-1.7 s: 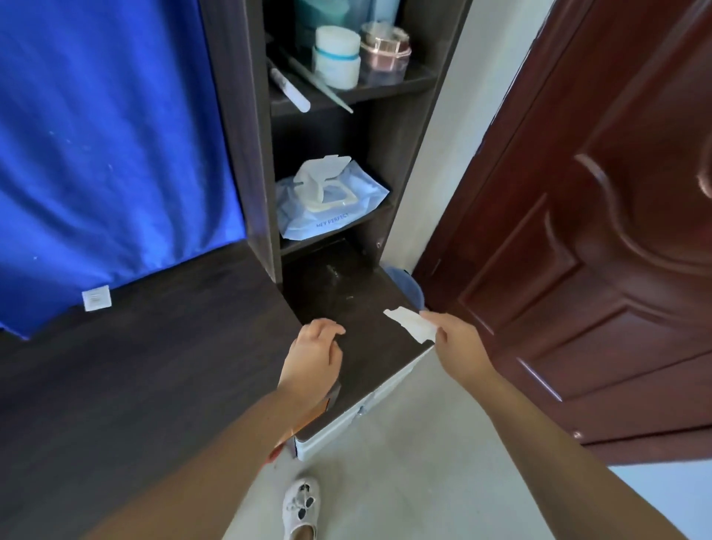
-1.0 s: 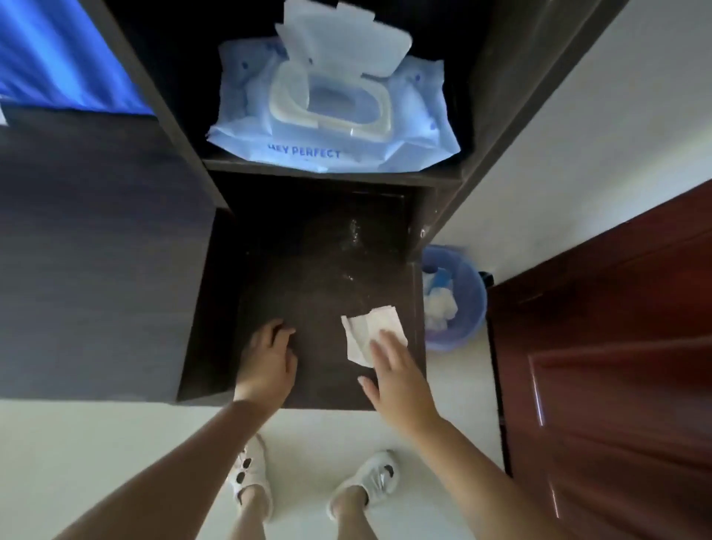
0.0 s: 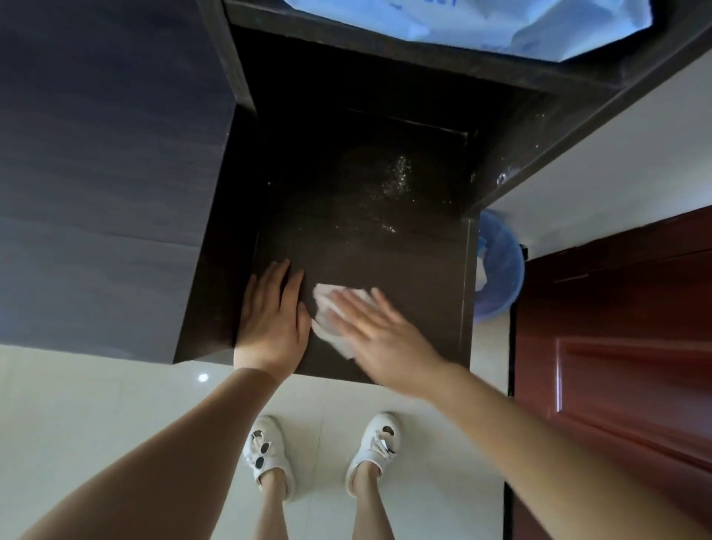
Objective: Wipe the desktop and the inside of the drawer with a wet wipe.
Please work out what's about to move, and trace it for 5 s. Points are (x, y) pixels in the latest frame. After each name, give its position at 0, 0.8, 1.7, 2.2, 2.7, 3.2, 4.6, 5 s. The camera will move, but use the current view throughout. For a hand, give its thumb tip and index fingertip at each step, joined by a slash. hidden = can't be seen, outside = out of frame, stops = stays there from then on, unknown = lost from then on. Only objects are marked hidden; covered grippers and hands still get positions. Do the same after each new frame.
white wet wipe: (337, 315) (359, 205) (326, 134) (382, 166) (387, 211) (264, 258) (172, 357) (331, 365)
left hand: (298, 300)/(292, 273) (299, 300)/(295, 270) (299, 302)/(295, 270) (299, 303)/(295, 271) (282, 355)/(289, 325) (172, 366)/(154, 331) (156, 387)/(171, 342) (184, 405)/(209, 378)
right hand: (357, 339)/(330, 310) (362, 231)/(351, 192) (319, 162)/(316, 121) (374, 197)/(373, 158) (368, 234)/(383, 198) (260, 285)/(263, 242) (213, 391)/(176, 351) (368, 401)/(329, 356)

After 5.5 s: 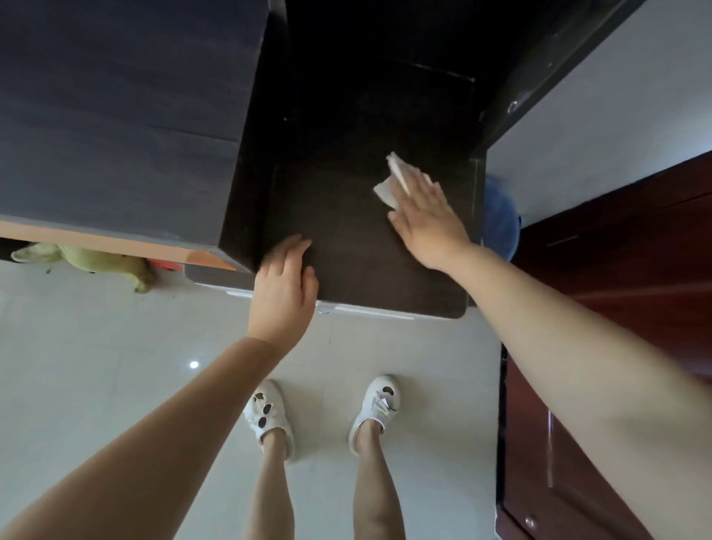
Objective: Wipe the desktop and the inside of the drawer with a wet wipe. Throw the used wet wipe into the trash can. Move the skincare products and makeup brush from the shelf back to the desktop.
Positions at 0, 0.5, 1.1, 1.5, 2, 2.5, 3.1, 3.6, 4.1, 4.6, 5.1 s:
white wet wipe: (398, 183) (451, 189) (464, 198) (390, 280) (660, 271) outside (510, 224) (478, 225) hidden hidden hidden
left hand: (307, 266)/(304, 245) (334, 238)/(325, 216) (334, 239)/(324, 215) (332, 241)/(326, 212) (493, 199)/(507, 141) (632, 218)/(627, 185) (475, 271)/(470, 260) (451, 280)/(450, 257) (667, 189)/(632, 160) unknown
right hand: (393, 210)/(395, 173) (448, 218)/(448, 181) (459, 226)/(462, 192) (393, 311)/(385, 279) (682, 314)/(704, 228) outside (520, 236)/(507, 231) (485, 236)/(482, 227) (667, 185)/(654, 156) unknown

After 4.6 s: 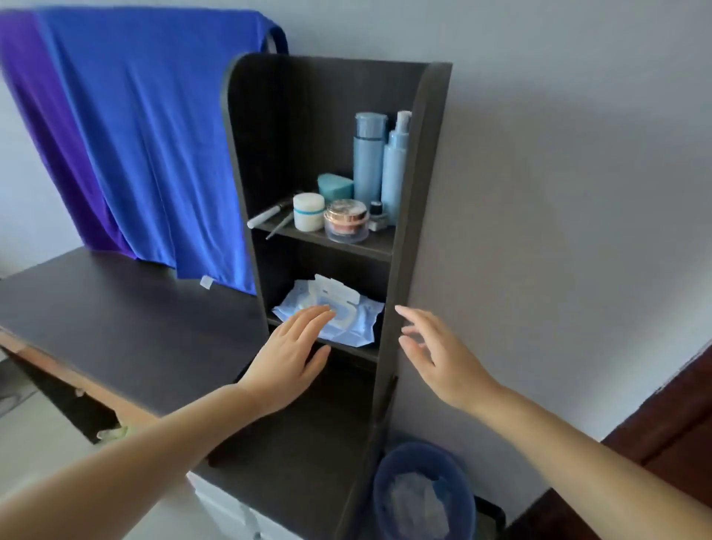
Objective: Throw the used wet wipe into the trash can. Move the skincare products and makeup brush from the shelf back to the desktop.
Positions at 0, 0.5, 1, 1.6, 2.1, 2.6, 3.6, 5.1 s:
white jar with blue band: (308, 212) (308, 212) (319, 210) (204, 283) (213, 305) (223, 303) hidden (223, 306)
clear jar with rose-gold lid: (346, 220) (346, 220) (347, 218) (257, 300) (245, 316) (249, 314) stops
teal jar: (335, 187) (335, 187) (335, 187) (335, 187) (335, 187) (335, 187) (340, 196) (190, 303)
small square glass bottle: (377, 216) (377, 216) (377, 216) (377, 216) hidden hidden (375, 216) (224, 329)
left hand: (328, 344)/(332, 311) (302, 206)/(301, 174) (325, 218)/(317, 188) (206, 294)/(211, 262) (213, 306)/(219, 290) (222, 309)/(230, 281) (344, 204)/(339, 173) (188, 314)/(197, 288)
right hand: (401, 335)/(393, 305) (332, 229)/(364, 197) (328, 224)/(373, 201) (228, 310)/(266, 279) (222, 315)/(254, 305) (228, 309)/(261, 291) (359, 213)/(389, 216) (214, 328)/(224, 323)

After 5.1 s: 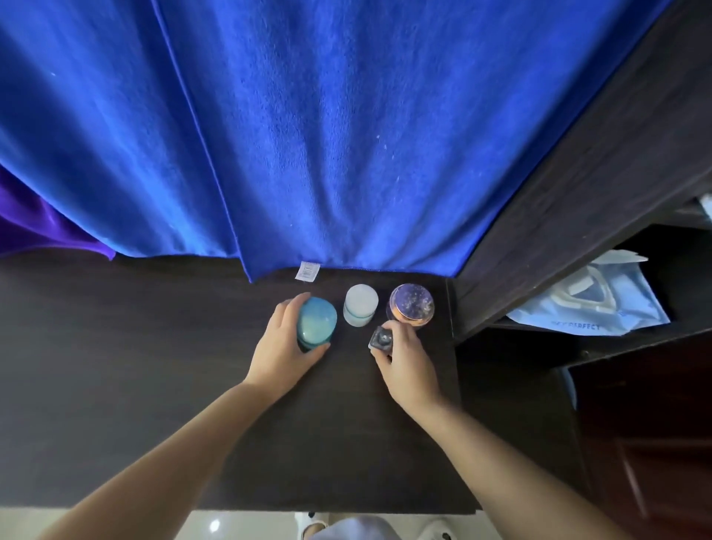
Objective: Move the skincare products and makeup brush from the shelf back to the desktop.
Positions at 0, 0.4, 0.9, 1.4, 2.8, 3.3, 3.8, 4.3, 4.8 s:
white-handled makeup brush: outside outside hidden hidden (231, 329) hidden hidden hidden hidden
thin green makeup brush: outside outside outside outside (260, 338) (236, 376) hidden hidden hidden
left hand: (327, 342)/(309, 292) (386, 275)/(371, 230) outside outside/(694, 130) (234, 313)/(221, 309) (350, 228)/(341, 208) outside outside outside
right hand: (373, 346)/(382, 332) (417, 330)/(422, 300) outside outside (260, 313)/(279, 303) (384, 239)/(401, 228) outside outside outside

